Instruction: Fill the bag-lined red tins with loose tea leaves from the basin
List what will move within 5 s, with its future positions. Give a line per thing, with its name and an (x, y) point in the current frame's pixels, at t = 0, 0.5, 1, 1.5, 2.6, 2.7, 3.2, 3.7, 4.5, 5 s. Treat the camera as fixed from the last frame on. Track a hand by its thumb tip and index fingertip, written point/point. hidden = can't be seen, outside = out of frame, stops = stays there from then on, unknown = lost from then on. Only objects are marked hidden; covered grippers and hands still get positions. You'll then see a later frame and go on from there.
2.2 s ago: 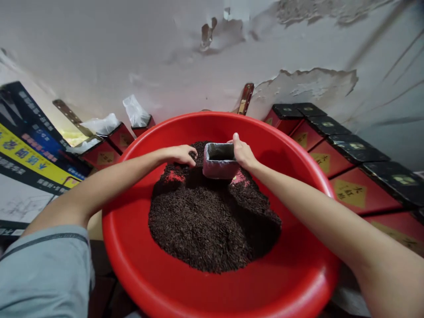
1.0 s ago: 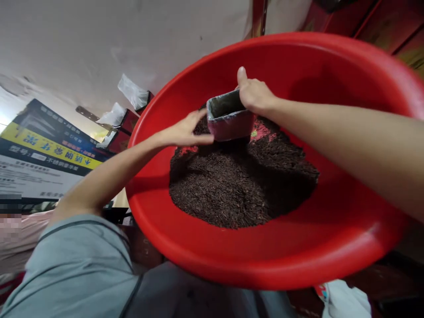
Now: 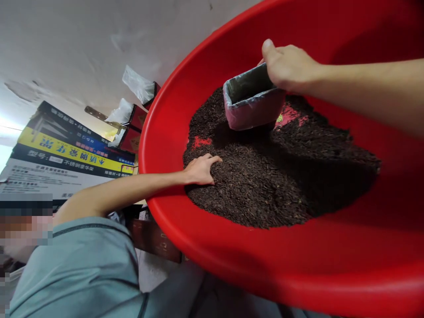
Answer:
clear plastic liner bag: (252, 98) (258, 96) (258, 104) (258, 101) (259, 94) (259, 95) (259, 95) (265, 95) stops
left hand: (213, 185)/(222, 163) (209, 157)/(217, 140) (236, 90)/(251, 78) (250, 81)/(255, 65) (238, 209)/(249, 169) (239, 208)/(254, 173) (240, 206)/(262, 183) (232, 154)/(250, 134) (282, 63)/(295, 18) (279, 208)/(313, 164)
right hand: (267, 36)/(253, 74) (263, 40)/(261, 70) (255, 36)/(247, 71) (259, 33)/(248, 68) (264, 37)/(257, 71) (264, 38)/(258, 70) (265, 36)/(257, 71) (274, 15)/(255, 67) outside/(272, 49) outside/(274, 49)

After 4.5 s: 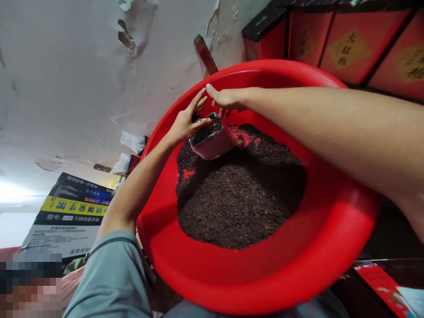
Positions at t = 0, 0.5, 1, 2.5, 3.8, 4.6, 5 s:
left hand: (214, 120)/(213, 96) (251, 224)/(265, 178) (249, 237)/(272, 198) (205, 141)/(202, 118) (226, 144)/(210, 112) (193, 158)/(182, 154) (205, 187)/(204, 179)
right hand: (205, 82)/(214, 107) (204, 84)/(215, 106) (199, 100)/(220, 120) (200, 95)/(212, 104) (198, 111)/(201, 118) (208, 123)/(205, 119) (200, 120)/(207, 113)

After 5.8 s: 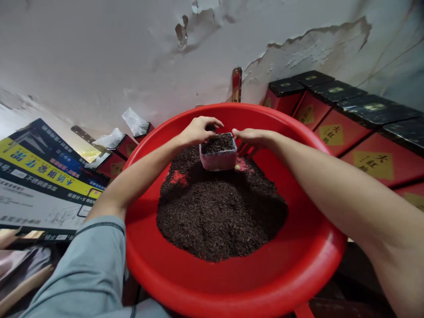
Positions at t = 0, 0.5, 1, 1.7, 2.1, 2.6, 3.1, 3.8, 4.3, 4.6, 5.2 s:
clear plastic liner bag: (219, 154) (218, 153) (213, 147) (211, 133) (205, 137) (204, 137) (199, 134) (202, 134) (210, 128) stops
left hand: (212, 134)/(223, 127) (195, 137)/(204, 127) (205, 143)/(204, 148) (190, 134)/(190, 117) (215, 136)/(220, 130) (207, 141)/(206, 121) (195, 115)/(197, 116) (194, 123)/(194, 128) (221, 139)/(216, 134) (219, 143)/(213, 135) unknown
right hand: (232, 129)/(231, 143) (231, 134)/(225, 153) unknown

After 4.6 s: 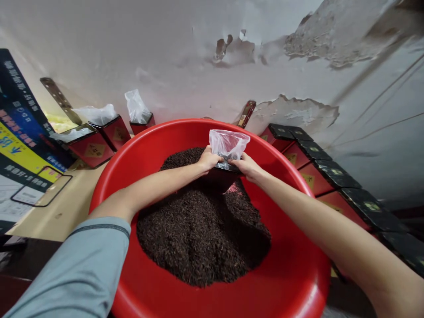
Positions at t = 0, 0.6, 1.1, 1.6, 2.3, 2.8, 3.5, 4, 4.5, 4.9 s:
red tea tin: (222, 176) (222, 176) (222, 176) (219, 176) (220, 174) (224, 178) (227, 183) (231, 187) (235, 185) (224, 173)
clear plastic liner bag: (228, 147) (229, 148) (227, 155) (221, 158) (231, 166) (227, 164) (235, 174) (234, 173) (235, 174) (227, 152)
right hand: (226, 161)/(229, 156) (226, 160)/(233, 153) (218, 156)/(225, 147) (223, 159)/(221, 154) (230, 160)/(220, 159) (228, 159)/(223, 157) (232, 171)/(229, 172) (229, 171)/(225, 172) (233, 168)/(229, 169) (226, 149)/(227, 150)

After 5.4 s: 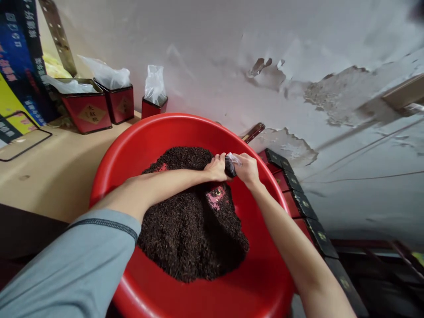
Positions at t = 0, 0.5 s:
left hand: (232, 182)/(225, 155) (224, 178)/(232, 168)
right hand: (232, 160)/(228, 157) (225, 178)/(226, 171)

